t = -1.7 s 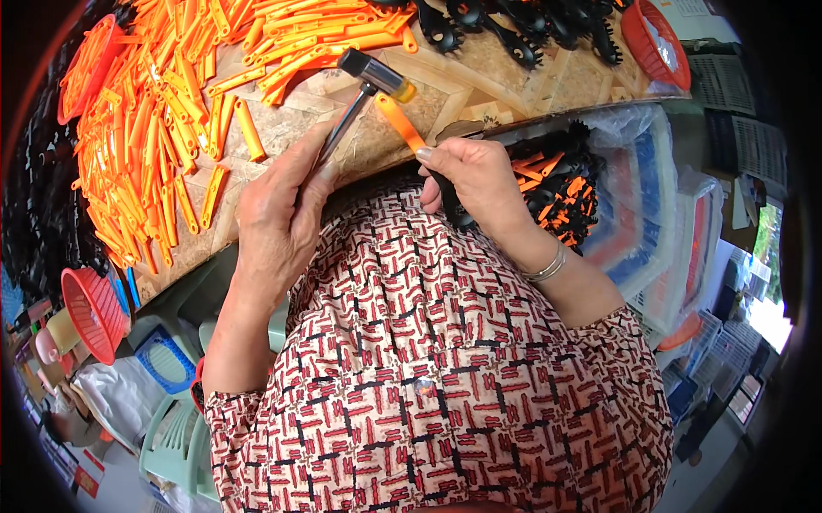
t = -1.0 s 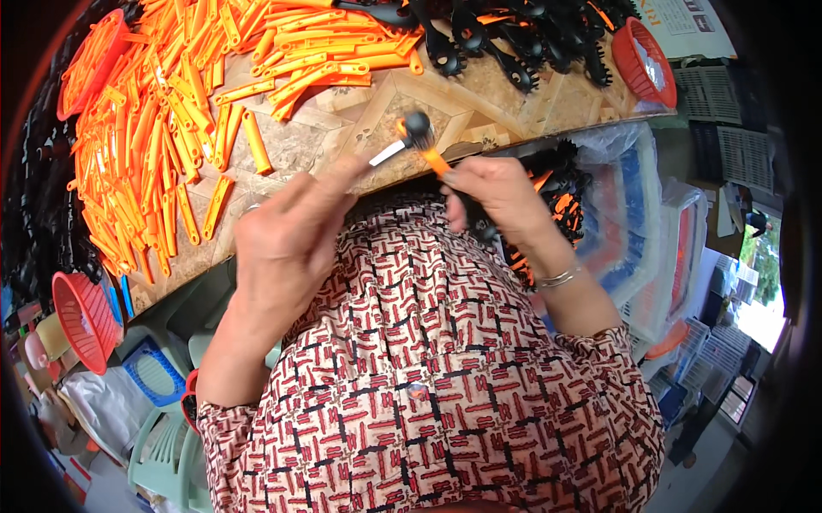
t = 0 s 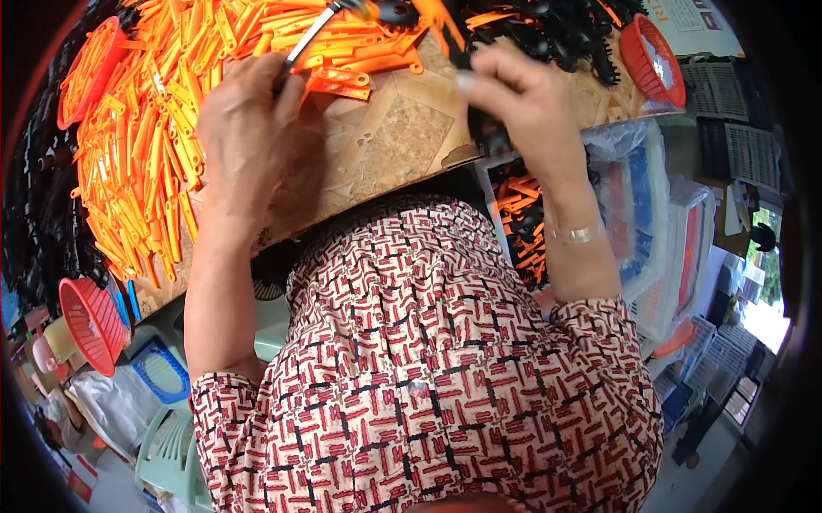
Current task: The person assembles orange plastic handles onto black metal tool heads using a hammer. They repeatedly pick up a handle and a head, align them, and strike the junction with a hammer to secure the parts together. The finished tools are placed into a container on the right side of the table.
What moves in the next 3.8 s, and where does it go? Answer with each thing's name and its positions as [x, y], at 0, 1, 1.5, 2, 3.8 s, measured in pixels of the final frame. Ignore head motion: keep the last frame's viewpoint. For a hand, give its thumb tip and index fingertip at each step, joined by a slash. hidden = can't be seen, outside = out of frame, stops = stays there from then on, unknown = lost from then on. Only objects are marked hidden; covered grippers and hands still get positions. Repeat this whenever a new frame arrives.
small mallet with black and yellow head: [298, 51] [383, 105] [358, 169] [324, 120] [385, 120]
black pasta server with orange handle: [460, 58] [431, 182] [432, 182] [433, 173] hidden
left hand: [296, 76]/[287, 68] [396, 137]/[379, 134] [324, 199]/[335, 159] [304, 183]/[308, 133] [367, 156]/[372, 143]
right hand: [461, 78]/[464, 82] [425, 174]/[421, 197] [425, 168]/[429, 196] [427, 163]/[428, 188] [451, 177]/[444, 189]

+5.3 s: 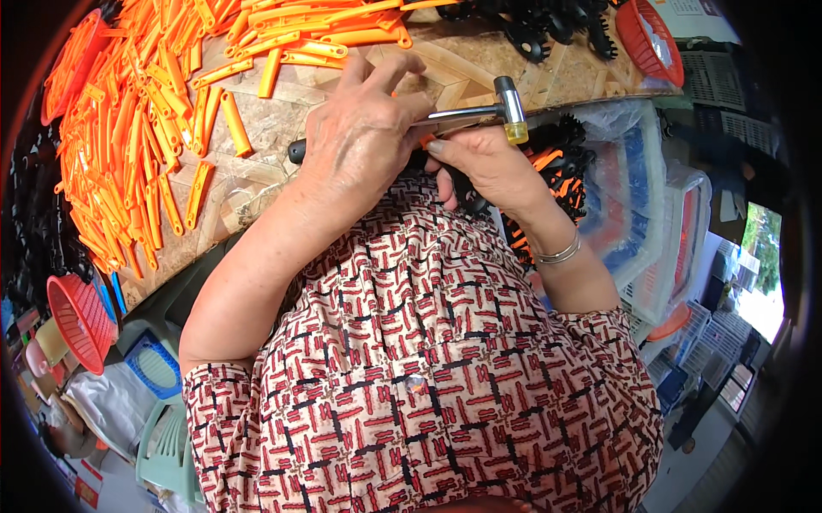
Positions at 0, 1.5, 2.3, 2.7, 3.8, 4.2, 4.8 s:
small mallet with black and yellow head: [430, 119] [253, 76] [270, 39] [251, 48] [361, 81] [359, 84] [356, 88]
black pasta server with orange handle: hidden outside [438, 10] [418, 140] [407, 157] [405, 154] [402, 152]
orange handle cover: hidden hidden hidden [272, 92] [381, 123] [379, 117] [373, 119]
left hand: [420, 127]/[422, 106] [269, 105]/[259, 83] [278, 56]/[249, 52] [280, 67]/[268, 58] [369, 104]/[349, 83] [360, 108]/[342, 86] [361, 109]/[344, 83]
right hand: [429, 144]/[430, 172] [469, 0]/outside [474, 21]/outside [431, 168]/[426, 179] [395, 148]/[402, 185] [397, 144]/[403, 184] [392, 135]/[400, 181]

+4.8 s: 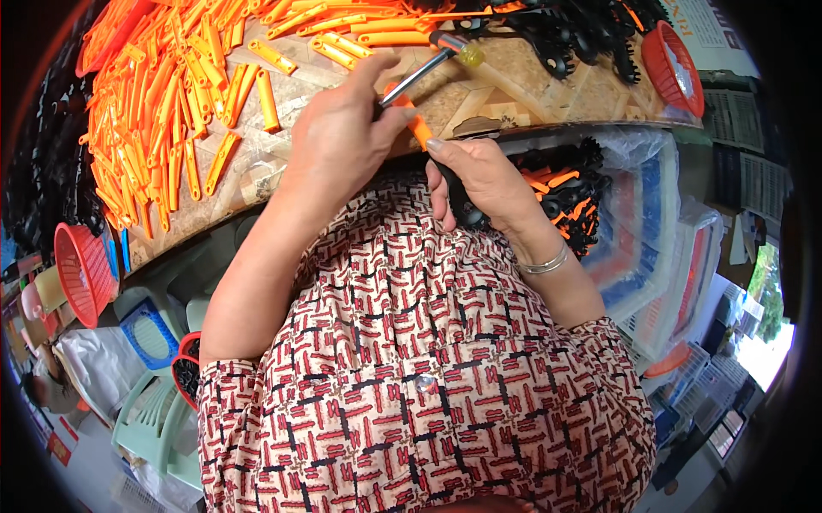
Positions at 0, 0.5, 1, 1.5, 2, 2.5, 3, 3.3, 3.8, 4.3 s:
small mallet with black and yellow head: [401, 87] [350, 118] [343, 67] [344, 97] [301, 48] [357, 47] [416, 65] [446, 95] [446, 79] [446, 66]
black pasta server with orange handle: [437, 156] [439, 154] [448, 155] [541, 188] hidden hidden hidden hidden hidden hidden
orange handle cover: [414, 119] [417, 115] [420, 113] [509, 170] hidden hidden hidden hidden hidden hidden
black pasta server with orange handle: hidden hidden hidden [526, 10] [515, 4] [507, 100] [453, 153] [455, 156] [456, 157] [462, 156]
orange handle cover: hidden hidden hidden hidden hidden hidden [422, 111] [425, 135] [427, 134] [432, 130]
left hand: [403, 108]/[390, 80] [313, 158]/[335, 118] [316, 124]/[333, 67] [312, 131]/[320, 98] [317, 103]/[299, 58] [328, 65]/[332, 45] [383, 109]/[393, 92] [405, 125]/[406, 112] [410, 110]/[408, 100] [418, 106]/[415, 100]
right hand: [430, 138]/[431, 185] [432, 140]/[432, 179] [440, 141]/[441, 180] [536, 184]/[539, 203] [524, 10]/outside [511, 125]/[513, 119] [454, 160]/[449, 177] [450, 158]/[449, 178] [451, 158]/[453, 179] [457, 155]/[448, 171]

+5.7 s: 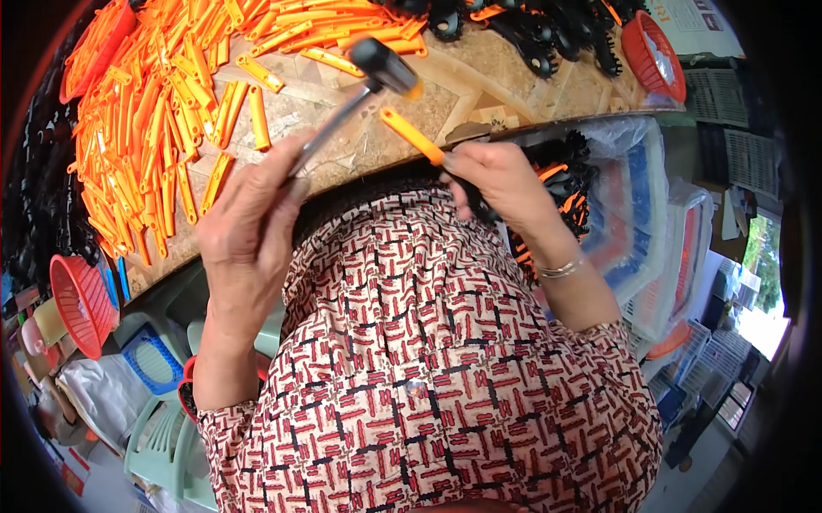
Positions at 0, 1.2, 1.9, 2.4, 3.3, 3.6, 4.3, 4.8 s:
small mallet with black and yellow head: [334, 123] [381, 35] [340, 45] [338, 37] [376, 73] [393, 68] [406, 92] [331, 131]
black pasta server with orange handle: hidden outside [484, 131] [469, 91] [422, 156] [428, 164] [422, 173] [420, 163]
orange handle cover: hidden hidden hidden [353, 63] [375, 145] [393, 136] [393, 144] [388, 128]
black pasta server with orange handle: hidden hidden [467, 62] [440, 50] [455, 67] stops
left hand: [298, 187]/[300, 141] [379, 62]/[354, 50] [342, 78]/[319, 58] [331, 76]/[307, 64] [363, 129]/[357, 116] [381, 119]/[377, 109] [382, 119]/[374, 98] [292, 178]/[293, 135]
right hand: [443, 156]/[446, 184] [568, 1]/[550, 3] [493, 198]/[488, 148] [483, 125]/[480, 101] [434, 170]/[429, 184] [435, 178]/[431, 192] [411, 162]/[419, 200] [411, 152]/[409, 182]

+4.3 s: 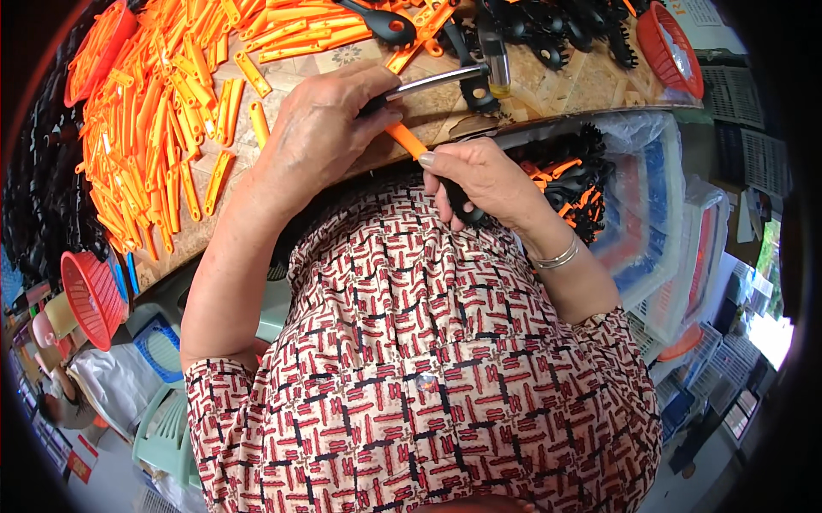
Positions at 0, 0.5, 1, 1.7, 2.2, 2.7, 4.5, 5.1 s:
small mallet with black and yellow head: [417, 85] [341, 123] [345, 135] [258, 24] [230, 59] [202, 72] [412, 100] [323, 120]
orange handle cover: [405, 137] [400, 121] [410, 125] hidden hidden hidden hidden hidden
black pasta server with orange handle: [464, 58] [464, 58] [464, 58] [449, 16] hidden hidden hidden hidden
black pasta server with orange handle: hidden hidden hidden hidden outside [458, 95] [425, 162] [418, 155]
orange handle cover: hidden hidden hidden hidden hidden [222, 97] [400, 140] [384, 122]
left hand: [394, 112]/[385, 91] [302, 171]/[303, 128] [308, 188]/[311, 151] [288, 55]/[277, 65] [246, 91]/[240, 93] [209, 111]/[196, 108] [390, 133]/[382, 105] [278, 182]/[271, 128]
right hand: [423, 155]/[432, 194] [423, 145]/[421, 176] [433, 155]/[422, 173] [465, 35]/[482, 38] outside [479, 106]/[476, 106] [425, 166]/[420, 182] [418, 156]/[419, 180]

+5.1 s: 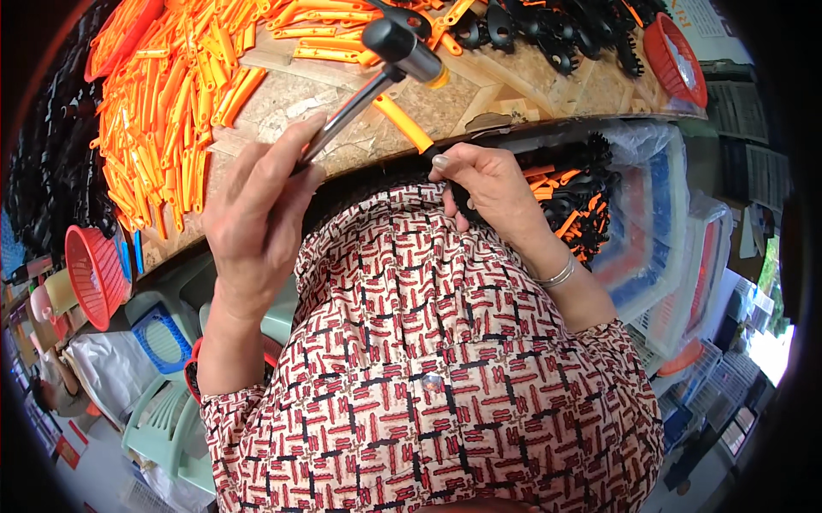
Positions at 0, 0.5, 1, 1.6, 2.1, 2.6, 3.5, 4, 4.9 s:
small mallet with black and yellow head: [347, 113] [322, 138] [288, 114] [282, 93] [290, 52] [301, 45] [393, 74] stops
black pasta server with orange handle: [435, 156] [427, 158] [590, 164] hidden hidden hidden hidden hidden hidden
orange handle cover: [403, 123] [396, 129] [563, 140] hidden hidden hidden hidden hidden hidden
black pasta server with orange handle: hidden hidden hidden hidden hidden outside [439, 157] [431, 154] [444, 157]
orange handle cover: hidden hidden hidden hidden hidden [315, 58] [412, 112] [407, 112] [414, 115]
left hand: [298, 170]/[296, 116] [298, 193]/[295, 153] [283, 168]/[273, 131] [279, 143]/[274, 113] [305, 91]/[290, 75] [310, 79]/[299, 79] [422, 113]/[416, 106] [415, 113]/[409, 113] [411, 108]/[404, 110]
right hand: [435, 157]/[434, 182] [431, 159]/[433, 184] [590, 159]/[591, 161] outside unknown

